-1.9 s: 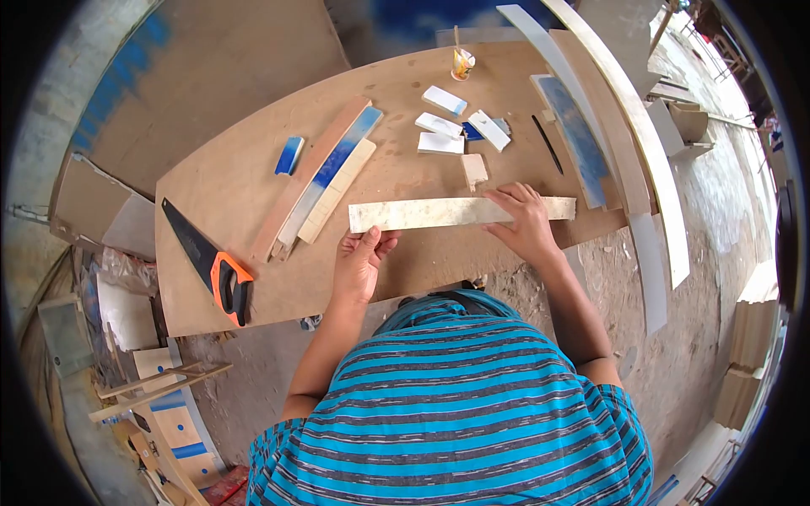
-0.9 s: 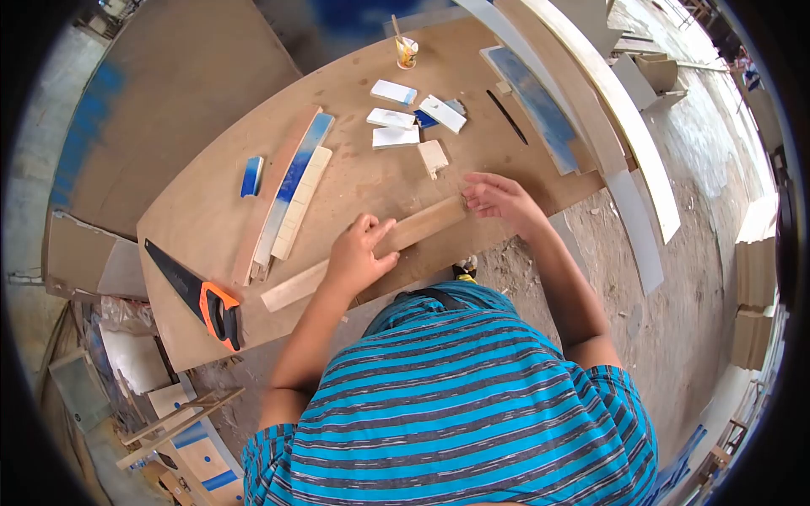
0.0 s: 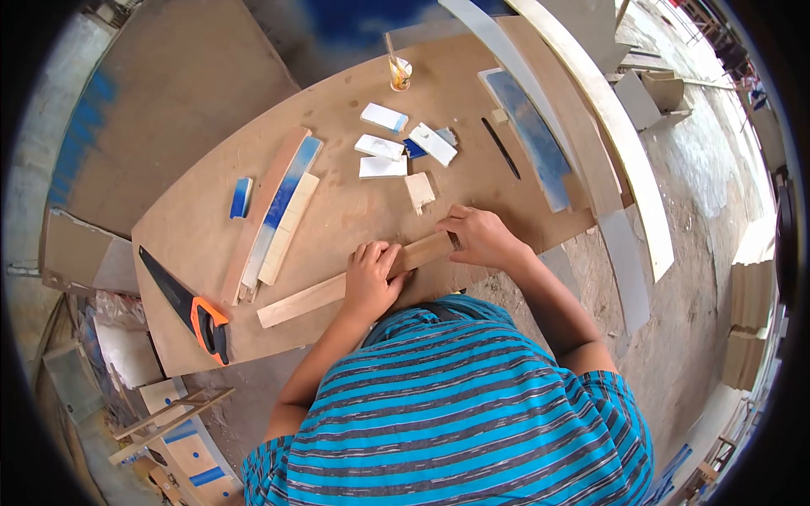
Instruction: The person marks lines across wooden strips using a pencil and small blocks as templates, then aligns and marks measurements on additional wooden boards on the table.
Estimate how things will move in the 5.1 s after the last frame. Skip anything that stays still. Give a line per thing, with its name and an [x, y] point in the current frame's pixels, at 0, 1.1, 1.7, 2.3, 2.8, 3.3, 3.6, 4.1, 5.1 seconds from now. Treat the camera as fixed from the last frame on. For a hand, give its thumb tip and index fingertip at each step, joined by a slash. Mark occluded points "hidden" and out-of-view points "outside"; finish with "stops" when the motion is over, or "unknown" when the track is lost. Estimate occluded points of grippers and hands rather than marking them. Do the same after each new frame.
long pale wooden strip: [354, 281] [377, 260] [387, 253] [381, 256] [377, 257] [374, 258] [375, 259] [377, 262] [396, 258]
black pencil: [501, 148] [497, 139] [476, 158] [447, 131] [417, 143] [398, 147] [451, 185] [445, 189] [486, 205]
plain white block: [382, 167] [382, 167] [382, 167] [382, 167] [382, 167] [398, 166] [450, 200] [457, 211] [462, 213]
white block with dark spot: [433, 144] [433, 144] [433, 144] [432, 143] [456, 127] stops
left hand: [404, 275]/[398, 248] [424, 258]/[413, 230] [437, 247]/[426, 218] [436, 248]/[426, 220] [435, 250]/[425, 221] [435, 249]/[422, 221] [435, 248]/[422, 220] [435, 248]/[425, 221] [450, 238]/[458, 214]
right hand: [455, 255]/[442, 229] [504, 161]/[508, 145] [494, 174]/[490, 178] [448, 158]/[458, 132] [421, 165]/[415, 142] [414, 178]/[409, 153] [461, 223]/[459, 185] [486, 234]/[444, 179] [489, 221]/[484, 211]

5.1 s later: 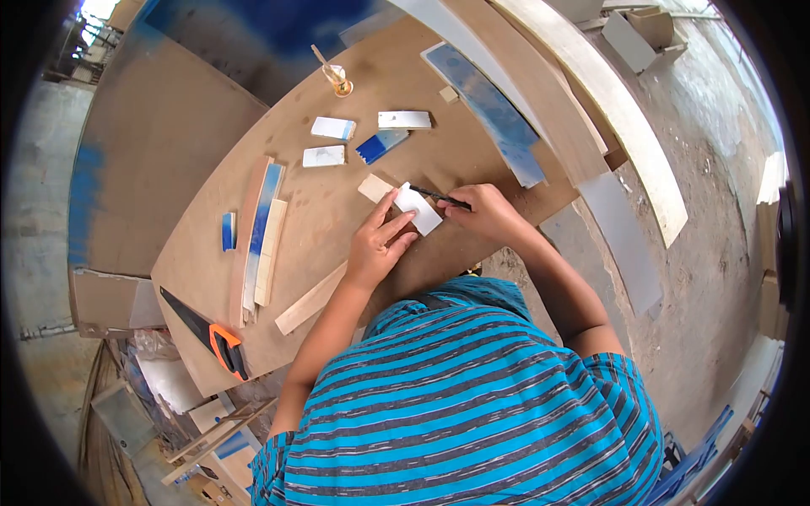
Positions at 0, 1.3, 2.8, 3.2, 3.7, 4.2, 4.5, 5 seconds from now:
black pencil: [442, 197] [444, 200] [447, 250] [458, 209] [457, 217] [477, 221] [427, 248] [414, 249]
left hand: [412, 238]/[413, 212] [386, 219]/[416, 214] [419, 217]/[426, 187] [419, 218]/[423, 180] [423, 215]/[428, 183] [418, 216]/[423, 175] stops
right hand: [448, 213]/[445, 203] [442, 218]/[449, 208] [425, 241]/[420, 234] [440, 222]/[452, 217] [441, 221]/[453, 216] [454, 212]/[454, 217] [406, 243]/[407, 236] [404, 245]/[401, 236]

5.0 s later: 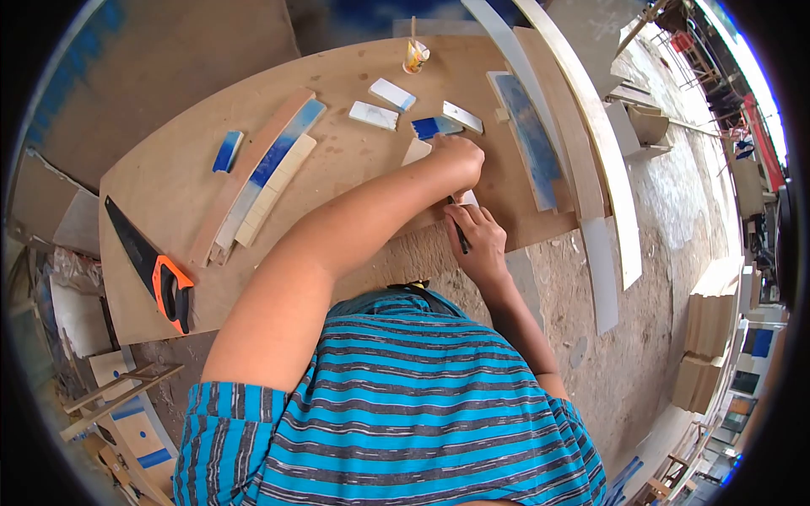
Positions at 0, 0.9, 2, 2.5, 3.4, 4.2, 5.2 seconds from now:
black pencil: [458, 228] [491, 206] [483, 225] [481, 226] [480, 227] [498, 222] [457, 256]
plain white block: [468, 199] [464, 199] [442, 207] stops
left hand: [455, 199]/[466, 168] [453, 203]/[461, 163] [437, 204]/[441, 184] [437, 205]/[440, 185] [440, 203]/[441, 187] [436, 205]/[437, 171] [434, 204]/[436, 177]
right hand: [448, 221]/[449, 211] [471, 212]/[481, 202] [460, 229]/[463, 227] [461, 229]/[465, 227] [464, 228]/[467, 228] [499, 210]/[488, 224] [444, 251]/[450, 254]

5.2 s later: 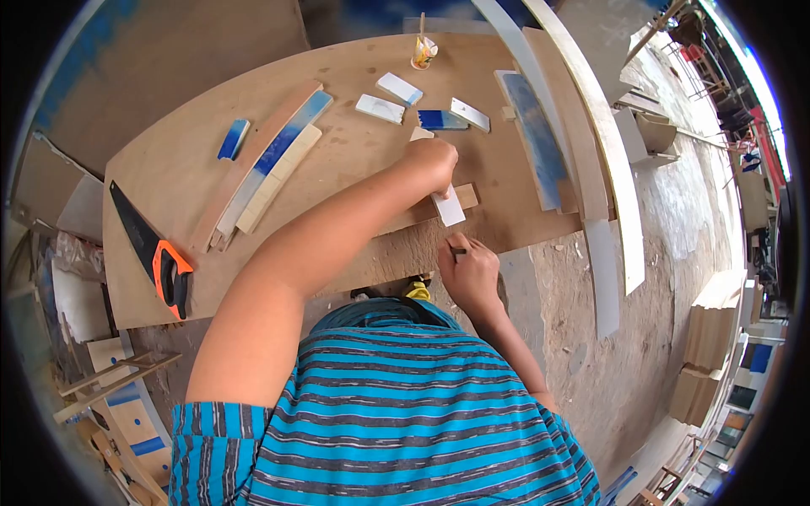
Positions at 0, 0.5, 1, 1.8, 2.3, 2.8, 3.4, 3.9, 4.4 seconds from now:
black pencil: [458, 250] [479, 219] [451, 227] [454, 228] [453, 228] [452, 228] [470, 225] [421, 238] [467, 250]
plain white block: [448, 205] [448, 200] [418, 208] [420, 208] [422, 209] [421, 209] [425, 211] [428, 203] [428, 211]
left hand: [437, 199]/[440, 172] [442, 199]/[439, 174] [413, 206]/[412, 179] [414, 206]/[412, 183] [420, 204]/[418, 185] [418, 204]/[418, 184] [418, 205]/[426, 170] [419, 203]/[422, 180] [419, 206]/[421, 177]
right hand: [444, 245]/[451, 249] [467, 215]/[460, 228] [430, 232]/[433, 235] [436, 232]/[435, 234] [438, 233]/[436, 235] [437, 233]/[437, 237] [471, 212]/[461, 229] [411, 231]/[410, 218] [452, 247]/[458, 251]

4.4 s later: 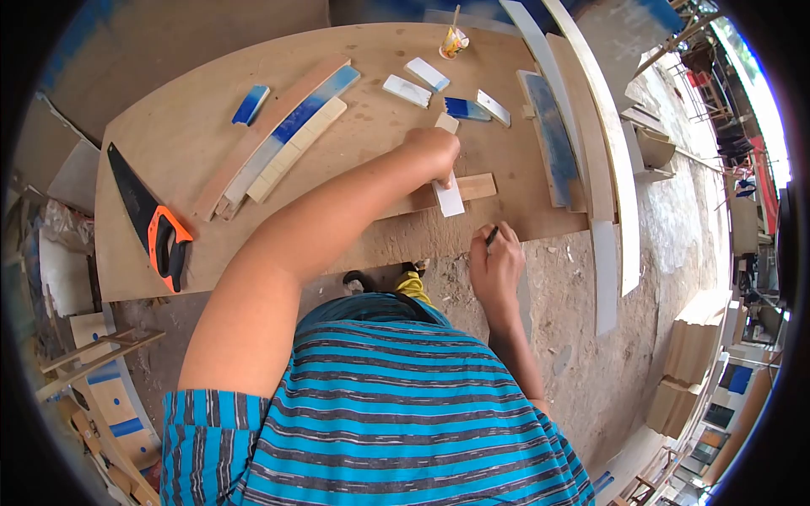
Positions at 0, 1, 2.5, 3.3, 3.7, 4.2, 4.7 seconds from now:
black pencil: [491, 235] [443, 222] [461, 218] [415, 224] [436, 256] [462, 222] [470, 223]
plain white block: [448, 196] [418, 199] [419, 199] [425, 189] [426, 202] [426, 197] [441, 193]
left hand: [440, 191]/[443, 162] [411, 191]/[416, 173] [413, 192]/[430, 157] [417, 194]/[443, 133] [418, 194]/[446, 136] [417, 193]/[436, 142] [398, 173]/[401, 137]
right hand: [478, 231]/[481, 236] [427, 224]/[422, 236] [453, 222]/[444, 235] [406, 220]/[407, 206] [422, 251]/[429, 258] [450, 225]/[443, 228] [455, 212]/[448, 218]

